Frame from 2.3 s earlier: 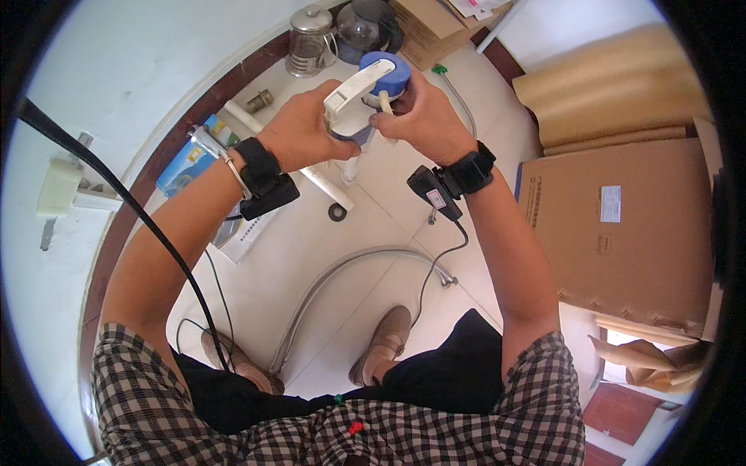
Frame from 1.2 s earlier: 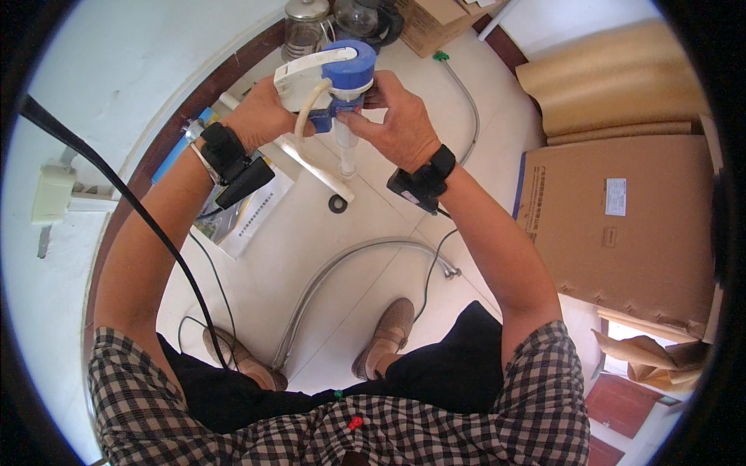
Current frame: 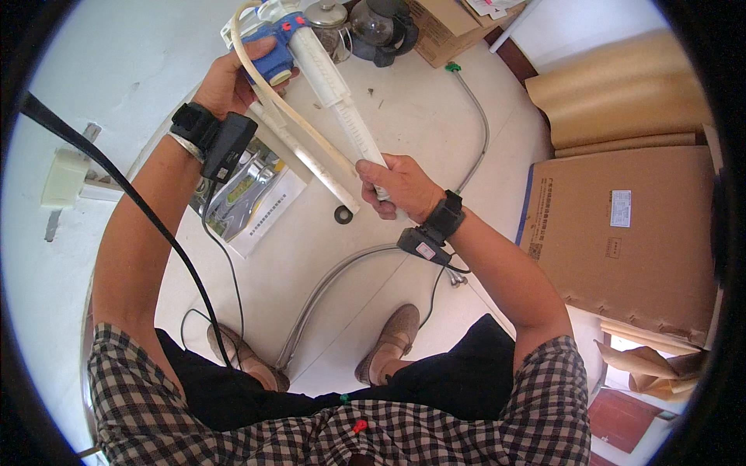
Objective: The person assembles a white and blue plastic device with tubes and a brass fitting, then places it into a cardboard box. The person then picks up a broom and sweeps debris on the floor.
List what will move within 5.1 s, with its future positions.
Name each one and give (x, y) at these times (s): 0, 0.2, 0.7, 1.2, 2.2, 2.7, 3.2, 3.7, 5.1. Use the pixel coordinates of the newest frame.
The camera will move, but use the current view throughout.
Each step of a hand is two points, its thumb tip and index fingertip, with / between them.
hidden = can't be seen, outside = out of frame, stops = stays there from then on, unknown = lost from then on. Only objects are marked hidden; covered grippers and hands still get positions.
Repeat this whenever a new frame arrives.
white and blue toilet fill valve: (309, 68) (309, 68) (304, 65) (309, 22) (360, 154) (316, 194) (389, 208) (325, 207) (378, 207)
translucent washer ring: hidden hidden hidden hidden (424, 114) (429, 184) (437, 206) (438, 205) (378, 205)
left hand: (268, 37)/(278, 42) (263, 41)/(273, 44) (256, 36)/(267, 37) (244, 16)/(263, 14) (419, 165)/(410, 136) (414, 215)/(406, 188) (423, 241)/(432, 216) (426, 233)/(416, 208) (403, 240)/(409, 212)
right hand: (358, 163)/(365, 186) (367, 154)/(363, 190) (374, 161)/(358, 173) (426, 106)/(425, 101) (431, 137)/(432, 89) (423, 203)/(436, 169) (441, 228)/(427, 196) (429, 231)/(439, 192) (403, 225)/(400, 187)

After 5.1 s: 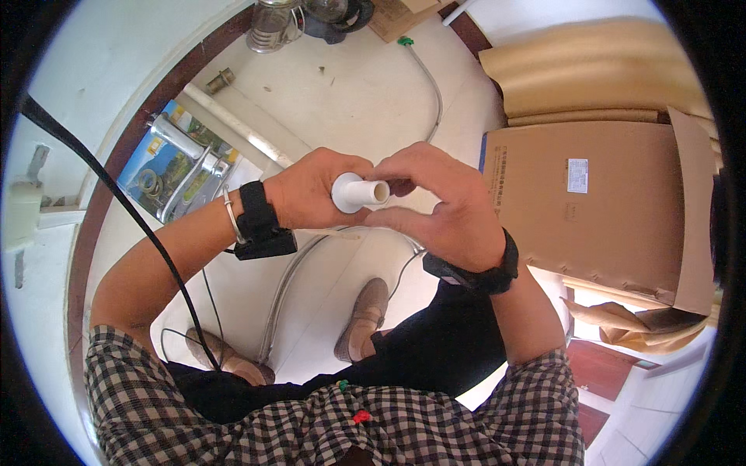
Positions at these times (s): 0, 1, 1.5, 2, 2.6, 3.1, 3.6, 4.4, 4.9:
white and blue toilet fill valve: (347, 193) (318, 269) (316, 266) (289, 276) (265, 289) (165, 265) (221, 213) (258, 198) (297, 183)
translucent washer ring: (347, 192) (412, 149) (411, 142) (376, 186) (333, 250) (341, 211) (347, 182) (335, 187) (328, 191)
left hand: (373, 223)/(376, 195) (406, 191)/(387, 212) (407, 188)/(385, 205) (399, 205)/(378, 226) (318, 279)/(301, 268) (237, 256)/(226, 239) (253, 214)/(238, 213) (281, 200)/(275, 179) (306, 204)/(306, 176)
right hand: (377, 212)/(372, 176) (431, 138)/(428, 108) (416, 144)/(427, 107) (406, 187)/(387, 146) (341, 257)/(342, 242) (343, 253)/(356, 256) (336, 193)/(328, 170) (368, 152)/(363, 135) (327, 175)/(325, 136)

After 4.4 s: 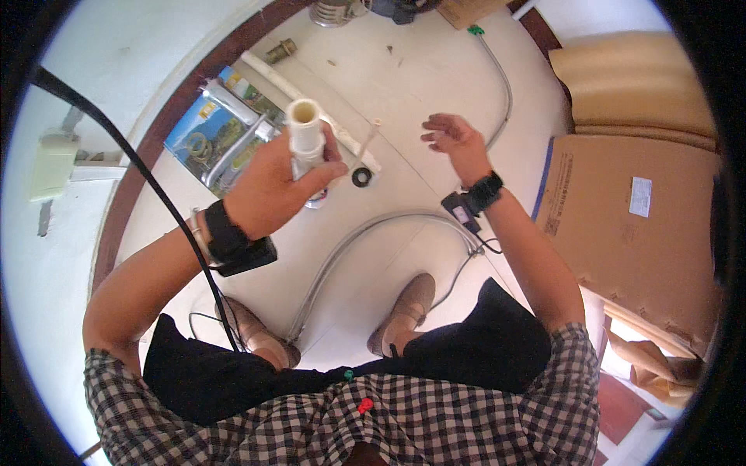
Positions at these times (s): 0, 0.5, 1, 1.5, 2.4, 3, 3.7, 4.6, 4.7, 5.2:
white and blue toilet fill valve: (309, 169) (354, 158) (298, 165) (320, 186) (311, 178) (303, 176) (302, 167) (303, 166) (305, 161) (323, 126)
white toothed plastic rod: hidden hidden hidden hidden (363, 150) (356, 148) (360, 151) (359, 143) (360, 139) (362, 123)
left hand: (335, 174)/(330, 150) (362, 183)/(365, 153) (298, 142)/(303, 122) (315, 134)/(321, 116) (333, 119)/(322, 119) (319, 112)/(310, 123) (315, 104)/(301, 104) (309, 105)/(298, 102) (308, 105)/(303, 102) (301, 108)/(314, 113)
right hand: (433, 137)/(428, 119) (389, 150)/(390, 106) (396, 154)/(393, 135) (357, 227)/(350, 179) (348, 177)/(335, 177) (347, 182)/(328, 182) (342, 219)/(346, 192) (354, 208)/(361, 158) (356, 199)/(367, 155) (393, 176)/(432, 108)

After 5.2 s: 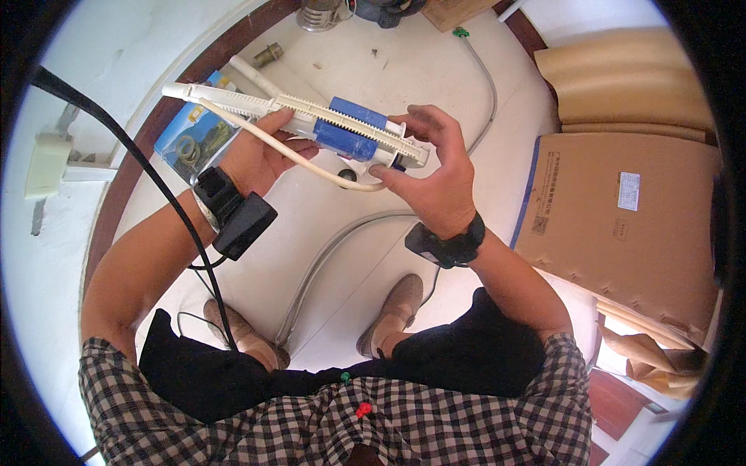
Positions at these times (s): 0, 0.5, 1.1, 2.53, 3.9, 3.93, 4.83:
white and blue toilet fill valve: (309, 126) (313, 125) (372, 132) (363, 102) (383, 83) (381, 82) (399, 108)
white toothed plastic rod: (347, 122) (352, 123) (390, 118) (302, 105) (353, 90) (351, 90) (384, 96)
left hand: (288, 109)/(302, 114) (288, 113)/(303, 114) (318, 239)/(313, 243) (330, 136)/(331, 79) (375, 118)/(364, 66) (378, 117)/(367, 64) (392, 135)/(390, 83)
right hand: (376, 174)/(415, 107) (379, 175)/(418, 105) (429, 153)/(470, 81) (410, 122)/(423, 49) (424, 95)/(419, 28) (424, 93)/(416, 28) (422, 90)/(423, 66)

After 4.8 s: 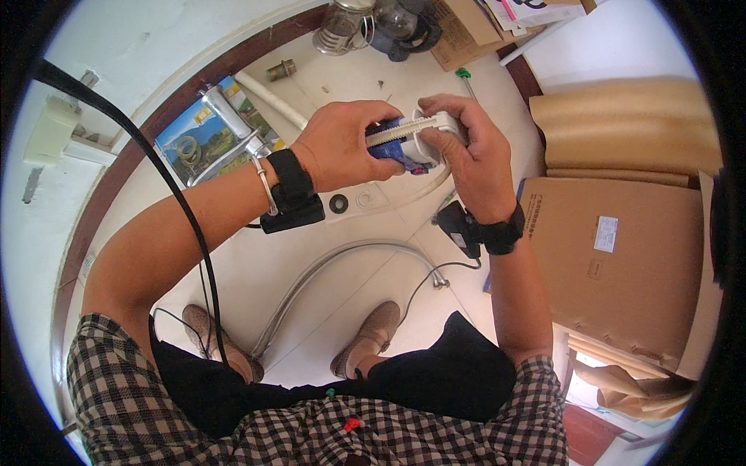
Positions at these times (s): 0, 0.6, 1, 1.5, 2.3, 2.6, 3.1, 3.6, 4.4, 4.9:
white and blue toilet fill valve: (406, 146) (425, 135) (386, 134) (389, 140) (367, 156) (362, 155) (357, 175) (296, 146) (294, 121) (303, 131)
white toothed plastic rod: (394, 133) (466, 107) (442, 97) (446, 103) (428, 159) (420, 156) (406, 202) (383, 195) (370, 247) (400, 188)
left hand: (395, 170)/(399, 120) (367, 174)/(360, 166) (399, 128)/(402, 134) (418, 161)/(420, 146) (382, 195)/(389, 155) (373, 197)/(378, 161) (358, 167)/(373, 160) (319, 92)/(311, 102) (303, 55)/(294, 65) (322, 66)/(311, 76)
right hand: (430, 132)/(434, 110) (512, 138)/(496, 139) (497, 136)/(460, 129) (504, 142)/(471, 146) (398, 204)/(422, 148) (400, 189)/(419, 146) (411, 164)/(409, 155) (404, 181)/(412, 166) (401, 229)/(398, 219) (435, 197)/(438, 179)

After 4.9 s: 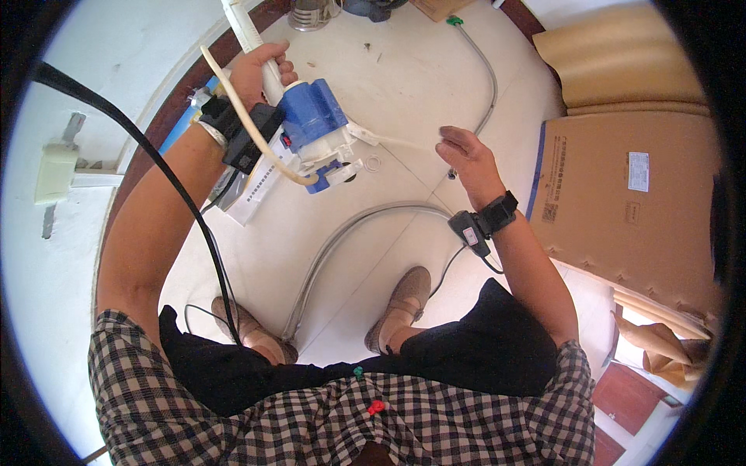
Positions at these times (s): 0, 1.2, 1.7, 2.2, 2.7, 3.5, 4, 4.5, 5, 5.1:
white and blue toilet fill valve: (286, 107) (332, 98) (337, 86) (331, 95) (340, 112) (354, 116) (354, 67) (343, 121) (347, 135) (348, 136)
white toothed plastic rod: (402, 144) (411, 122) (411, 122) (411, 122) (411, 122) (411, 122) (411, 122) hidden hidden hidden
left hand: (287, 42)/(280, 54) (336, 85)/(324, 61) (341, 81)/(340, 46) (326, 75)/(326, 66) (331, 94)/(346, 101) (328, 114)/(328, 115) (347, 93)/(338, 9) (329, 130)/(344, 53) (359, 153)/(366, 78) (359, 158)/(369, 82)
right hand: (441, 148)/(443, 129) (409, 138)/(413, 100) (384, 157)/(390, 137) (392, 147)/(392, 137) (390, 148)/(395, 129) (424, 110)/(412, 112) (469, 43)/(437, 45) (392, 103)/(385, 97) (396, 130)/(399, 120) (397, 134)/(399, 123)

